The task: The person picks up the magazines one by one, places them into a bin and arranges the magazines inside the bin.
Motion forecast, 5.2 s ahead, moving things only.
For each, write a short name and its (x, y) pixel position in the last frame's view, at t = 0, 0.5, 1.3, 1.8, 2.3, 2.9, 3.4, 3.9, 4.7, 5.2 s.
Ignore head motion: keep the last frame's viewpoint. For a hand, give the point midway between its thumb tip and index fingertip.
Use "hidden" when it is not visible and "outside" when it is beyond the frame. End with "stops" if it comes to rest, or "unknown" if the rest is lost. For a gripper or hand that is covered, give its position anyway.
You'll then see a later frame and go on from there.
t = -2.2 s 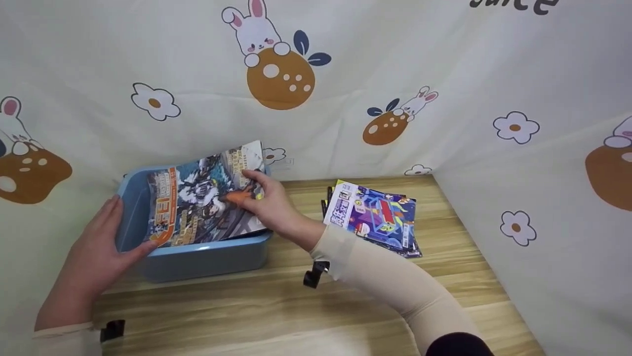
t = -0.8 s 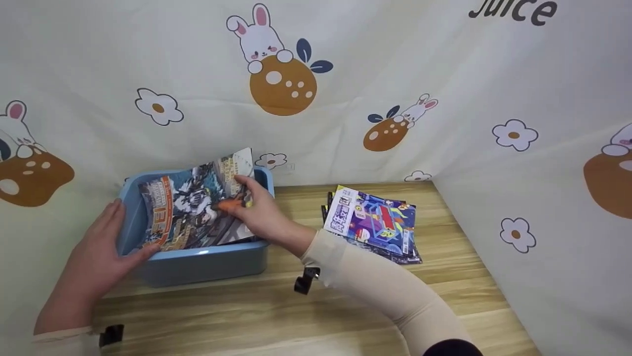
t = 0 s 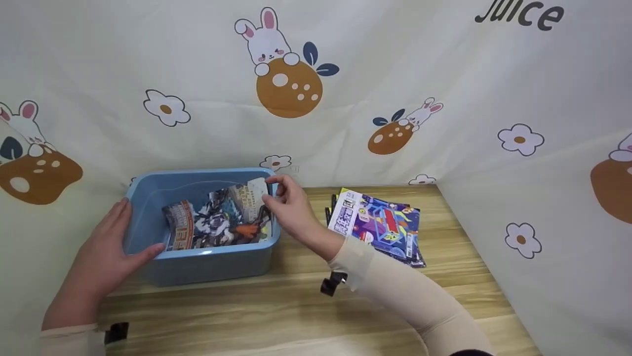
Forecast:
colorful purple and blue magazine: (378, 224) (379, 220) (375, 223) (375, 222) (378, 223) (387, 222) (386, 221) (390, 214) (366, 204) (319, 191)
right hand: (261, 192) (350, 212) (399, 230) (403, 226) (410, 226) (417, 223) (414, 228) (419, 218) (398, 204) (358, 187)

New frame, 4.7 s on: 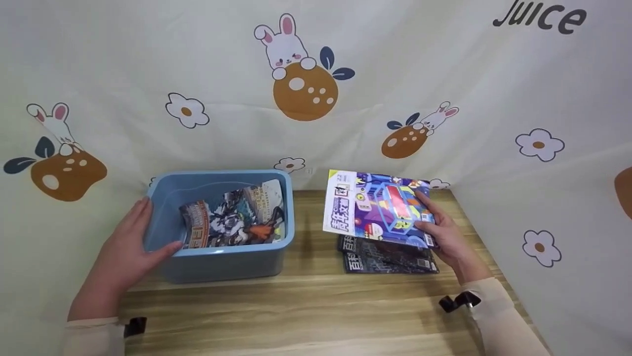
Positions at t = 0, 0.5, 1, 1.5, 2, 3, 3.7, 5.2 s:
colorful purple and blue magazine: (379, 208) (334, 193) (281, 193) (247, 199) (239, 207) (225, 213) (231, 225) (234, 224)
dark science magazine with orange ring: (375, 246) (375, 246) (375, 246) (375, 246) (375, 246) (375, 246) (375, 246) (385, 230)
right hand: (412, 208) (371, 190) (318, 186) (283, 189) (269, 194) (243, 201) (260, 184) (407, 235)

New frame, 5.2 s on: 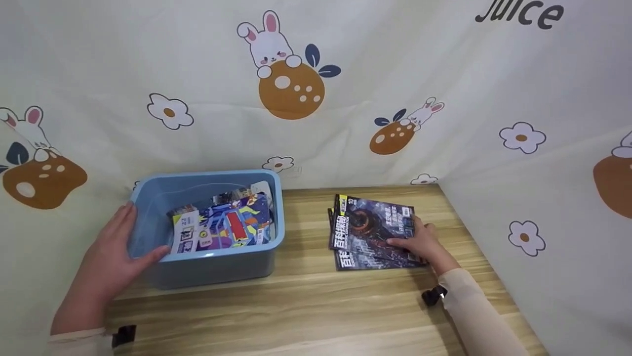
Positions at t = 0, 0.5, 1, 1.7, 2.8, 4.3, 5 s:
dark science magazine with orange ring: (375, 226) (376, 227) (378, 227) (382, 226) (372, 206) (300, 190) (264, 194)
right hand: (397, 230) (397, 232) (400, 231) (406, 225) (400, 205) (333, 186) (297, 185)

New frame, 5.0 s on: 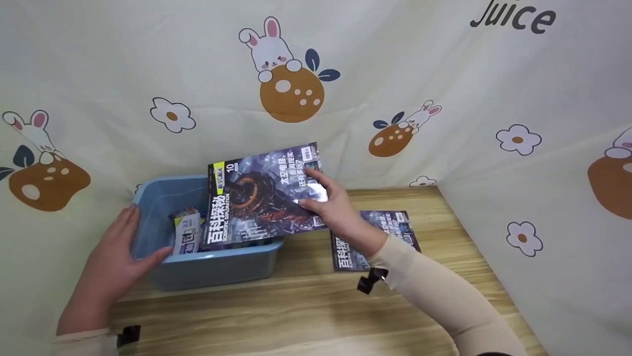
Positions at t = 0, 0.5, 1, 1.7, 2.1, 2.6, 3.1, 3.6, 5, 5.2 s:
dark science magazine with orange ring: (265, 196) (240, 199) (227, 207) (216, 210) (211, 211) (209, 214) (215, 220) stops
right hand: (297, 187) (271, 189) (256, 195) (244, 198) (238, 199) (233, 201) (240, 191) (284, 197) (394, 233) (394, 237)

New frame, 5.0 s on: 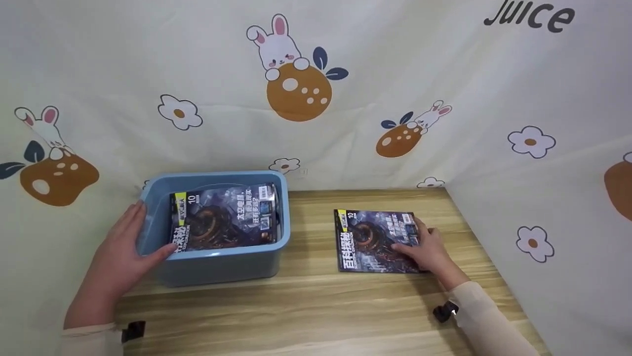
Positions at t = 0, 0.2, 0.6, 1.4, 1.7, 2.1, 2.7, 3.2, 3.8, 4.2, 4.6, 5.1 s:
dark science magazine with orange ring: (379, 240) (379, 240) (377, 239) (375, 238) (374, 234) (373, 222) (363, 213) (354, 201) (325, 193) (303, 190) (274, 191) (250, 193)
right hand: (400, 234) (400, 239) (401, 241) (398, 235) (398, 230) (398, 224) (388, 215) (381, 203) (355, 194) (335, 190) (308, 189) (283, 189)

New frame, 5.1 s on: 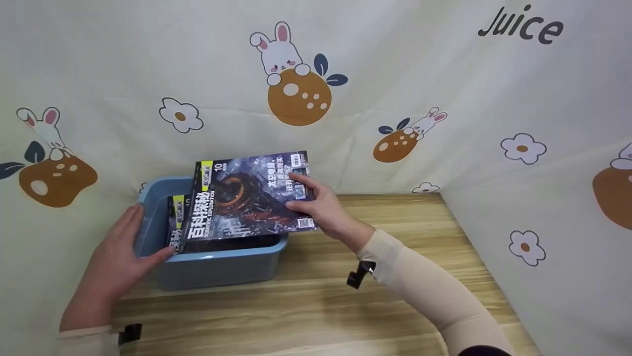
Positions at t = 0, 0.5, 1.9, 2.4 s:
dark science magazine with orange ring: (251, 196) (232, 200) (223, 215) (221, 221)
right hand: (283, 192) (264, 195) (244, 194) (263, 198)

